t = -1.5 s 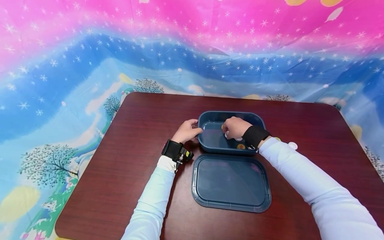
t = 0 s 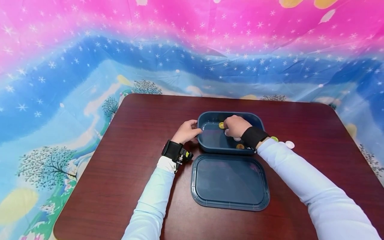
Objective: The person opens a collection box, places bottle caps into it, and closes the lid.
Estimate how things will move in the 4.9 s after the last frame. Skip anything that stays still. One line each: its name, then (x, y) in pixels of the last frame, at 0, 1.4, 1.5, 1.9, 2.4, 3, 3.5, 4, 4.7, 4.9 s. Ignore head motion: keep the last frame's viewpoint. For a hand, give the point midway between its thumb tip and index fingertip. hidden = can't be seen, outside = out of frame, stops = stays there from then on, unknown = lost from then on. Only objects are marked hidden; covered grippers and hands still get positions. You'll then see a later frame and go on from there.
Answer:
white bottle cap: (290, 145) (290, 145) (290, 145) (290, 145) (291, 143) (292, 143) (293, 129) (263, 113) (222, 121) (219, 125)
right hand: (227, 132) (288, 130) (290, 133) (291, 143) (288, 145) (290, 143) (290, 129) (260, 113) (220, 122) (217, 126)

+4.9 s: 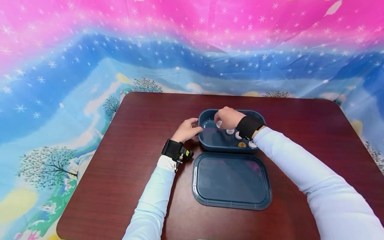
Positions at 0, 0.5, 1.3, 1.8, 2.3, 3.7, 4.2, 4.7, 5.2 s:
right hand: (218, 125) (215, 130) (216, 130) (217, 129) (231, 121) (286, 136) (283, 141) (284, 145) (285, 136)

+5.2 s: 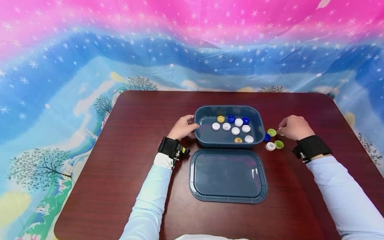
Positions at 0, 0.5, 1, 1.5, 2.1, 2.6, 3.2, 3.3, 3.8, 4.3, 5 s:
white bottle cap: (280, 131) (270, 111) (236, 106) (213, 117) (206, 120) (207, 121) (207, 122) stops
right hand: (280, 131) (269, 110) (234, 105) (210, 115) (204, 122) (205, 122) (205, 123) (205, 122) (213, 112) (248, 101) (273, 117)

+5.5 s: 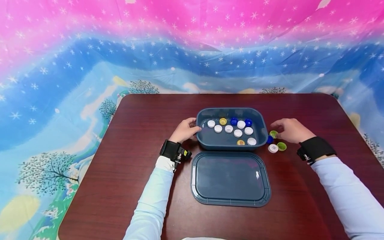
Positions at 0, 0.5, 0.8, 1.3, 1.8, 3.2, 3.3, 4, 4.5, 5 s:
green bottle cap: (274, 134) (274, 134) (274, 134) (276, 131) (281, 116) (208, 123) (206, 125) (202, 129) stops
right hand: (274, 131) (271, 135) (272, 135) (274, 133) (278, 118) (205, 126) (204, 128) stops

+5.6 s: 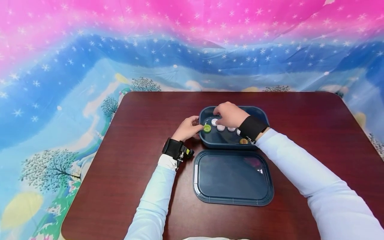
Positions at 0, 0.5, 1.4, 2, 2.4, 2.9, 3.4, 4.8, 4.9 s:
blue bottle cap: (273, 139) (273, 139) (273, 139) (274, 134) (274, 135) (276, 131) (287, 116) (215, 126) (215, 127)
right hand: (215, 120) (251, 108) (275, 131) (269, 140) (270, 140) (273, 134) (283, 118) (213, 131) (213, 132)

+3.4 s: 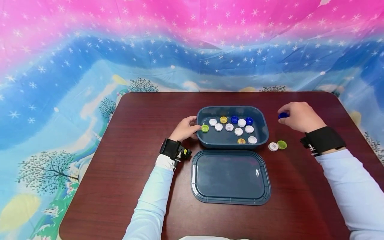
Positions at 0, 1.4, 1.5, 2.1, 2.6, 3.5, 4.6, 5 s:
blue bottle cap: (283, 116) (212, 126) (212, 127) (210, 131) stops
right hand: (279, 117) (210, 131) (210, 132) (209, 136) (208, 135) (209, 131) (268, 118) (281, 129)

